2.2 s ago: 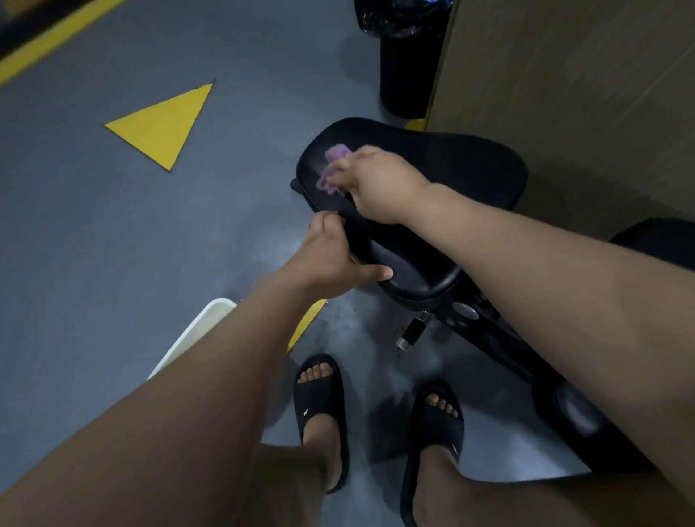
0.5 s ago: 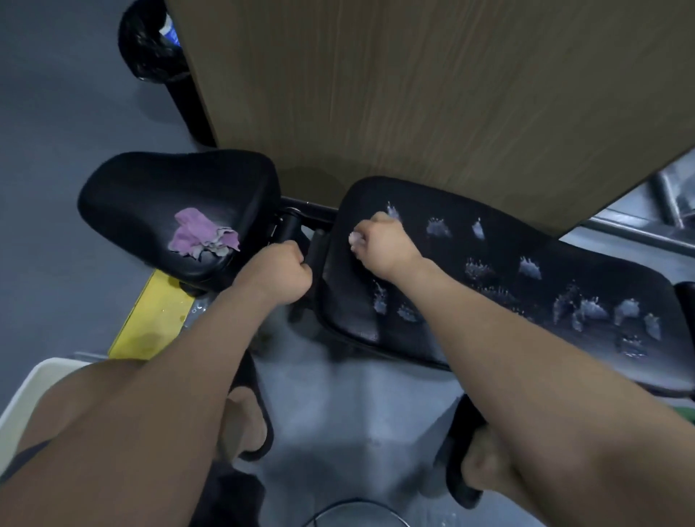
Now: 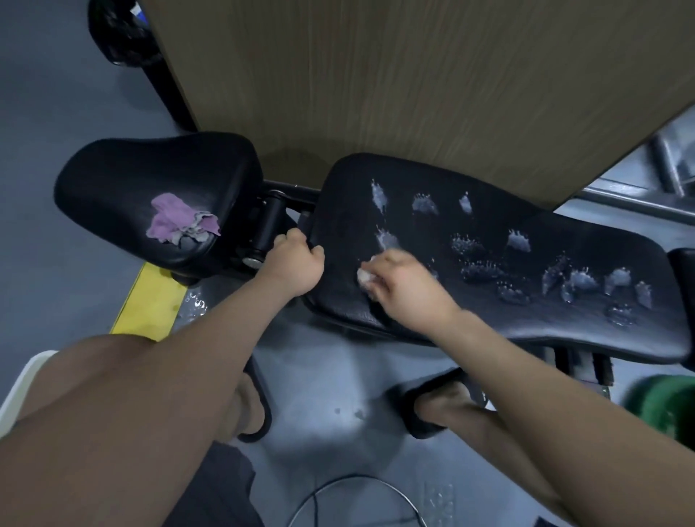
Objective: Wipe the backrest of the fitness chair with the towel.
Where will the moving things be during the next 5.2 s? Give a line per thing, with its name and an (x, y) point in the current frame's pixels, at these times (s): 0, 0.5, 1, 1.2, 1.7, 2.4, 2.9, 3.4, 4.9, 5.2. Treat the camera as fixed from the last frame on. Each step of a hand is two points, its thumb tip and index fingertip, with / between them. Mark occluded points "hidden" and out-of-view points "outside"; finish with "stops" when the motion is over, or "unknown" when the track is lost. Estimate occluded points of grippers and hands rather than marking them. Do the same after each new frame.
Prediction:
small off-white cloth: (366, 277) (355, 219) (352, 213) (353, 247) (379, 211) (371, 176) (344, 183) (326, 174) (404, 176) (399, 180)
left hand: (317, 243)/(301, 237) (309, 235)/(304, 240) (301, 242)/(309, 243) (302, 243)/(310, 243) (304, 239)/(305, 241) (319, 237)/(304, 233) stops
right hand: (377, 284)/(366, 273) (370, 225)/(362, 224) (367, 224)/(349, 216) (357, 273)/(342, 269) (383, 230)/(370, 222) (373, 199)/(361, 199) (352, 213)/(335, 199) (336, 203)/(323, 198) (404, 207)/(395, 196) (407, 205)/(394, 198)

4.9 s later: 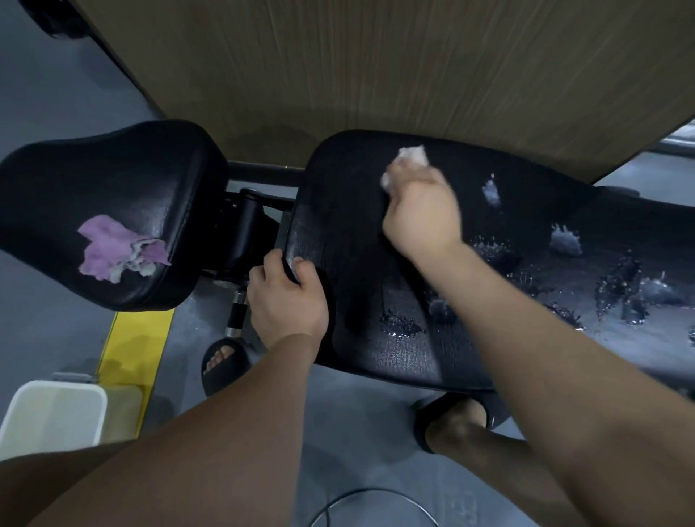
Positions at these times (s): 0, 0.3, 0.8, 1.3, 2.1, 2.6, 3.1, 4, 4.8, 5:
small off-white cloth: (405, 164) (399, 170) (404, 191) (389, 231) (360, 260) (389, 231) (417, 181) (373, 159) (383, 292) (419, 220)
right hand: (407, 206)/(394, 189) (411, 202)/(393, 192) (399, 208)/(398, 213) (409, 218)/(413, 208) (372, 264)/(354, 241) (409, 239)/(393, 216) (430, 191)/(422, 170) (380, 182)/(369, 149) (408, 311)/(381, 278) (442, 239)/(416, 207)

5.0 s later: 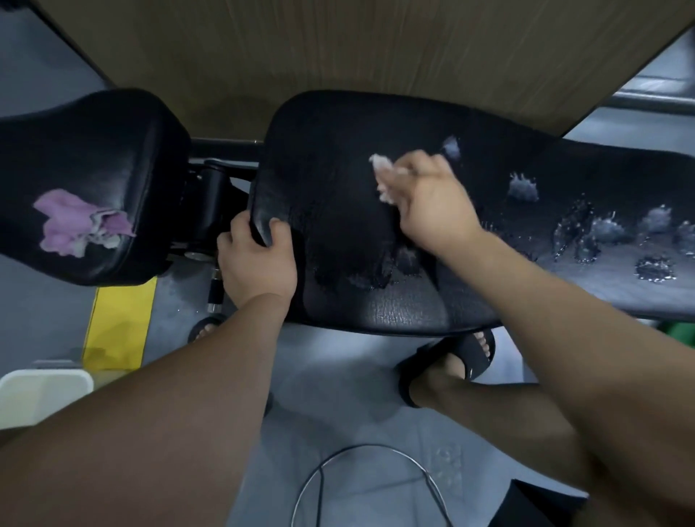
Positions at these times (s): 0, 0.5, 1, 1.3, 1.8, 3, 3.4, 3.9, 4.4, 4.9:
small off-white cloth: (382, 176) (380, 227) (399, 237) (416, 241) (383, 301) (322, 281) (304, 304) (273, 301) (280, 246) (309, 258)
left hand: (269, 219)/(253, 212) (269, 218)/(253, 211) (269, 219)/(253, 212) (267, 219)/(250, 211) (265, 219)/(251, 212) (249, 224)/(245, 213) (249, 274)/(245, 260) (233, 297)/(243, 271) (239, 256)/(250, 233) (287, 255)/(293, 248)
right hand: (405, 193)/(378, 163) (407, 247)/(378, 211) (422, 263)/(399, 227) (445, 263)/(417, 229) (401, 332)/(380, 290) (345, 304)/(320, 277) (337, 325)/(294, 298) (301, 312)/(268, 299) (326, 240)/(320, 225) (369, 257)/(368, 226)

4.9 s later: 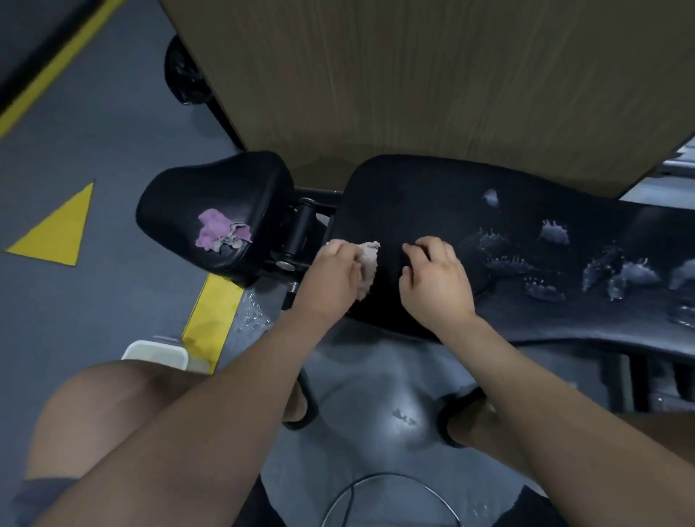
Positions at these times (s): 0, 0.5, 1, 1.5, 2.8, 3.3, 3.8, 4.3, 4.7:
small off-white cloth: (367, 266) (352, 228) (354, 270) (364, 254) (344, 237) (350, 263) (360, 220) (349, 245) (350, 253)
left hand: (352, 261)/(356, 259) (353, 250)/(358, 218) (342, 272)/(350, 258) (343, 248)/(342, 241) (325, 226)/(318, 224) (360, 284)/(356, 262) (370, 242)/(371, 226) (362, 268)/(359, 250) (347, 270)/(349, 251)

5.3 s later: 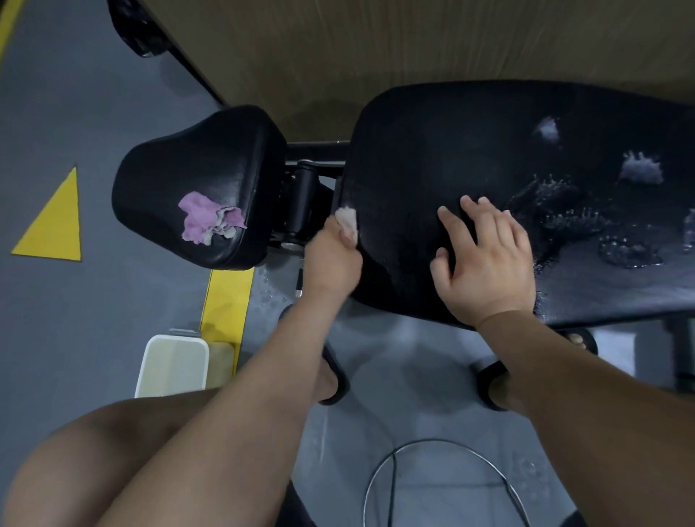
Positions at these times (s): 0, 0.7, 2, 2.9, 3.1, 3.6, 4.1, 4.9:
small off-white cloth: (346, 223) (349, 203) (356, 130) (358, 148) (358, 128) (424, 75) (464, 80) (521, 80)
left hand: (340, 233)/(344, 234) (352, 211)/(354, 193) (356, 140)/(367, 134) (353, 163)/(350, 139) (351, 146)/(363, 127) (423, 79)/(428, 89) (458, 83)/(464, 79) (520, 74)/(509, 87)

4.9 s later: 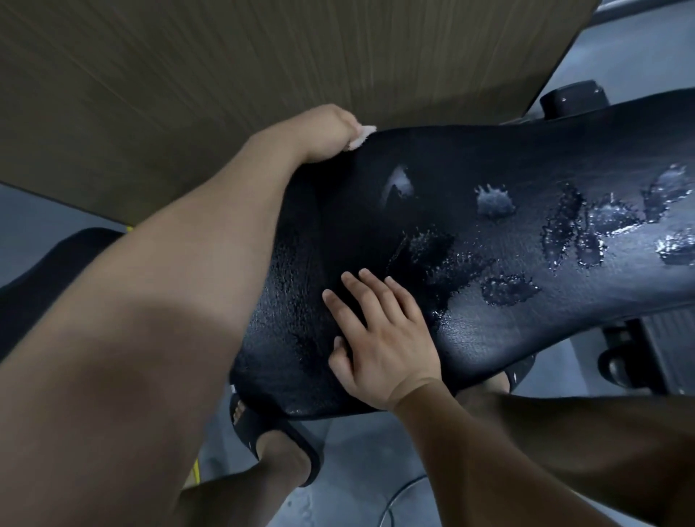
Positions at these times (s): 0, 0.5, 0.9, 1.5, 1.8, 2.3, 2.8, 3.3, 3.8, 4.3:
small off-white cloth: (363, 135) (367, 133) (306, 149) (419, 130) (318, 154) (298, 150) (226, 198) (236, 346) (235, 371) (303, 433)
left hand: (359, 130)/(354, 144) (367, 125)/(360, 143) (303, 151)/(306, 167) (401, 123)/(401, 148) (313, 147)/(320, 157) (294, 143)/(289, 162) (217, 197)/(232, 191) (230, 355)/(226, 329) (229, 370)/(247, 355) (300, 422)/(316, 439)

